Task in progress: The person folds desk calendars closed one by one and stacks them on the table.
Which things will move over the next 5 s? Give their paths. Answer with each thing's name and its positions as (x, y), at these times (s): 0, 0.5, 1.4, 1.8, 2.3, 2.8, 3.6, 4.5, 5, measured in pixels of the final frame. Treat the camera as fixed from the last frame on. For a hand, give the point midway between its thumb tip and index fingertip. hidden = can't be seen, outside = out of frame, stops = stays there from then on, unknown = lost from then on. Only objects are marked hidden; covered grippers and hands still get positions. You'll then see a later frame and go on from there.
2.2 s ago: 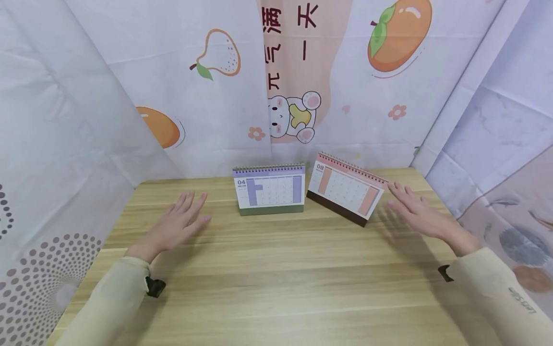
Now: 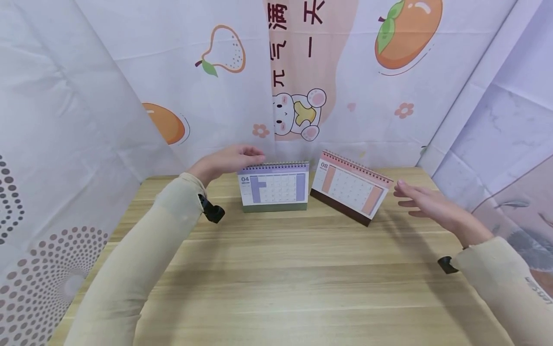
left hand: (262, 157) (302, 142) (329, 149) stops
right hand: (399, 186) (400, 185) (392, 188) (391, 187) (390, 186) stops

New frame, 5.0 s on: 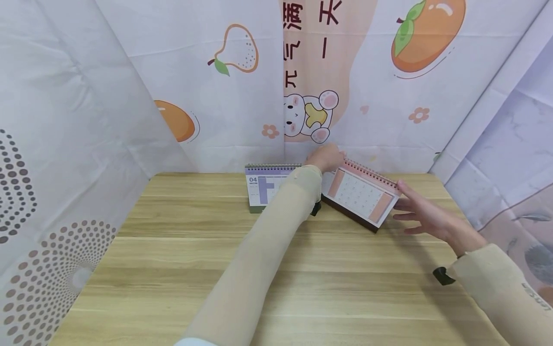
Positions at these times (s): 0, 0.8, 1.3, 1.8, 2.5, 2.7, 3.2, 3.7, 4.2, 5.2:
brown 2027 desk calendar with pink pages: (360, 196) (361, 196) (361, 196) (360, 194) (361, 192) (362, 191) (365, 189) stops

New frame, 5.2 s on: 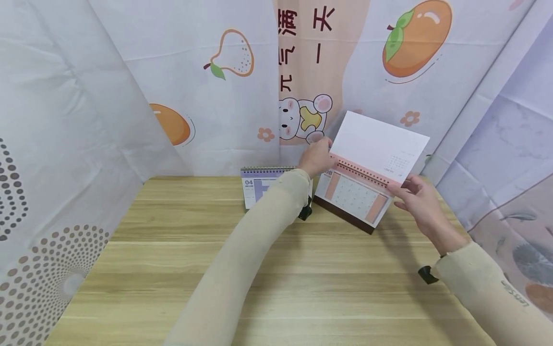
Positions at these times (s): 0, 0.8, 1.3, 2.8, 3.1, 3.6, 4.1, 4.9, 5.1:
left hand: (334, 152) (333, 154) (334, 149) (334, 139) (329, 138) (327, 142) stops
right hand: (391, 183) (390, 182) (391, 182) (389, 183) (390, 183) (398, 182) (401, 188) (397, 191) (399, 193)

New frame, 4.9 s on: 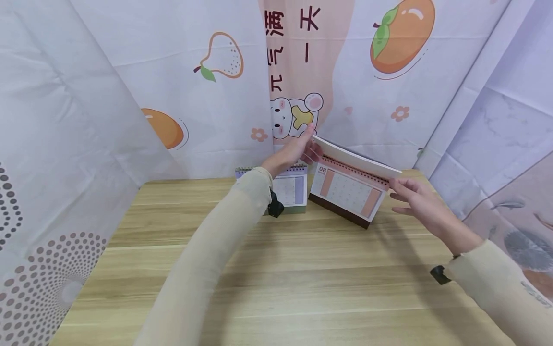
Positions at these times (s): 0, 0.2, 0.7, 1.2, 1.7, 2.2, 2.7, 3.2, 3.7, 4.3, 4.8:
left hand: (316, 139) (315, 140) (316, 146) (310, 167) (312, 176) (313, 185) (309, 189) (310, 186) (311, 185) (321, 169) (322, 169)
right hand: (389, 186) (391, 187) (395, 184) (393, 183) (394, 186) (393, 189) (390, 191) (390, 190) (392, 188) (392, 187) (381, 194)

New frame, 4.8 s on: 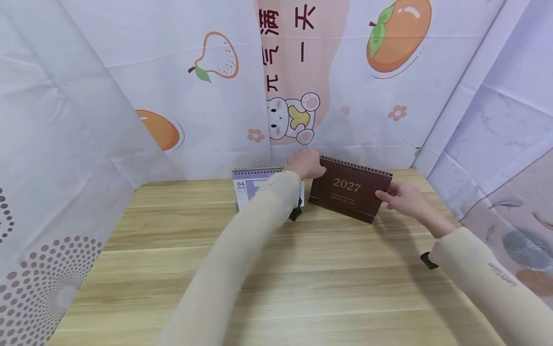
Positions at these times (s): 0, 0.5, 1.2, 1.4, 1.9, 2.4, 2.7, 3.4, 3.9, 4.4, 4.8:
brown 2027 desk calendar with pink pages: (349, 189) (349, 189) (353, 183) (362, 175) (380, 157) (358, 153) (326, 162) (272, 197) (276, 201) stops
left hand: (319, 170) (315, 175) (318, 169) (327, 155) (333, 145) (308, 141) (279, 155) (230, 204) (234, 218) (235, 217) (235, 223)
right hand: (379, 194) (372, 205) (378, 202) (388, 194) (416, 178) (403, 172) (370, 180) (315, 209) (321, 213) (325, 213) (326, 214)

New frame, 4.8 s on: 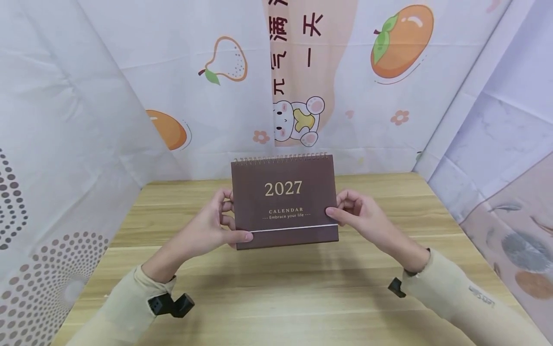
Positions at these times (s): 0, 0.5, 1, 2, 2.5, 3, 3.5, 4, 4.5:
brown 2027 desk calendar with pink pages: (284, 201) (285, 202) (286, 203) (292, 218) (293, 236) (291, 241) (290, 244) stops
left hand: (244, 221) (242, 222) (246, 216) (250, 216) (254, 229) (254, 236) (254, 240) stops
right hand: (332, 213) (329, 214) (330, 212) (329, 204) (328, 220) (322, 227) (320, 231) (320, 232) (319, 237)

